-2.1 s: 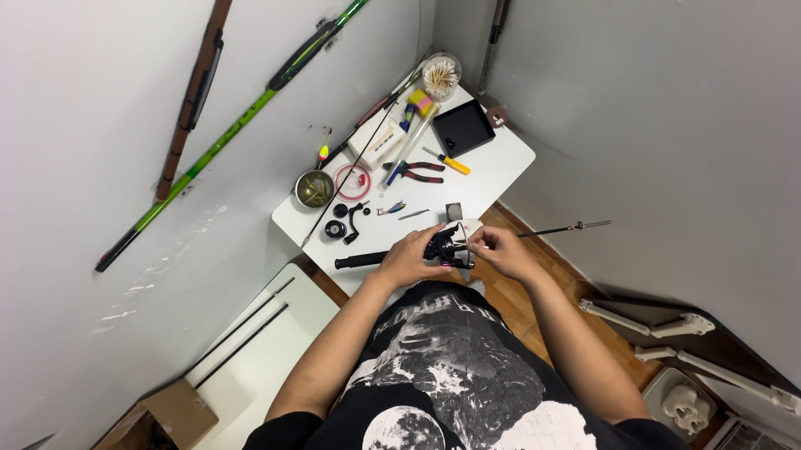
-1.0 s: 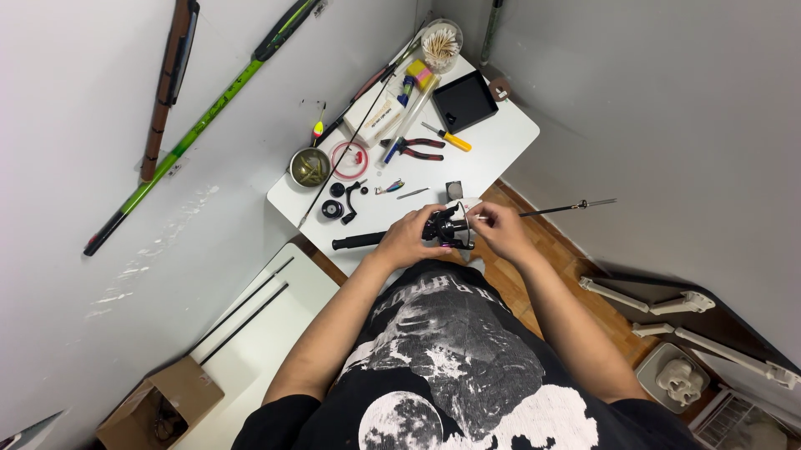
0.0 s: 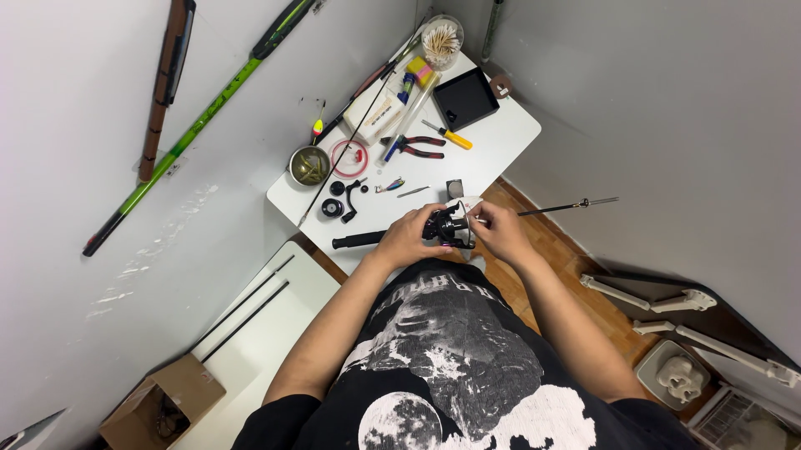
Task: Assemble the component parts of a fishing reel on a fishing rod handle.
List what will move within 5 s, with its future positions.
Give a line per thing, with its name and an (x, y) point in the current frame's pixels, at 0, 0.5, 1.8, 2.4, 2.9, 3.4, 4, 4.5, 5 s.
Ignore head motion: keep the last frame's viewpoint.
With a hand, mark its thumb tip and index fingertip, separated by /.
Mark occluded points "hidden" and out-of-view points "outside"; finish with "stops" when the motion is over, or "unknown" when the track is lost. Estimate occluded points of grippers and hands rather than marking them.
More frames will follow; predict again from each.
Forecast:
left hand: (451, 253)/(444, 207) (450, 251)/(443, 206) (440, 218)/(434, 212) (448, 229)/(436, 214) (442, 220)/(436, 204) (442, 223)/(436, 205) (445, 226)/(437, 205) stops
right hand: (467, 219)/(470, 219) (469, 224)/(471, 227) (466, 236)/(465, 235) (469, 232)/(473, 231) (468, 233)/(471, 231) (463, 235)/(461, 235) (464, 227)/(462, 226) (468, 230)/(471, 231) (468, 237)/(473, 236)

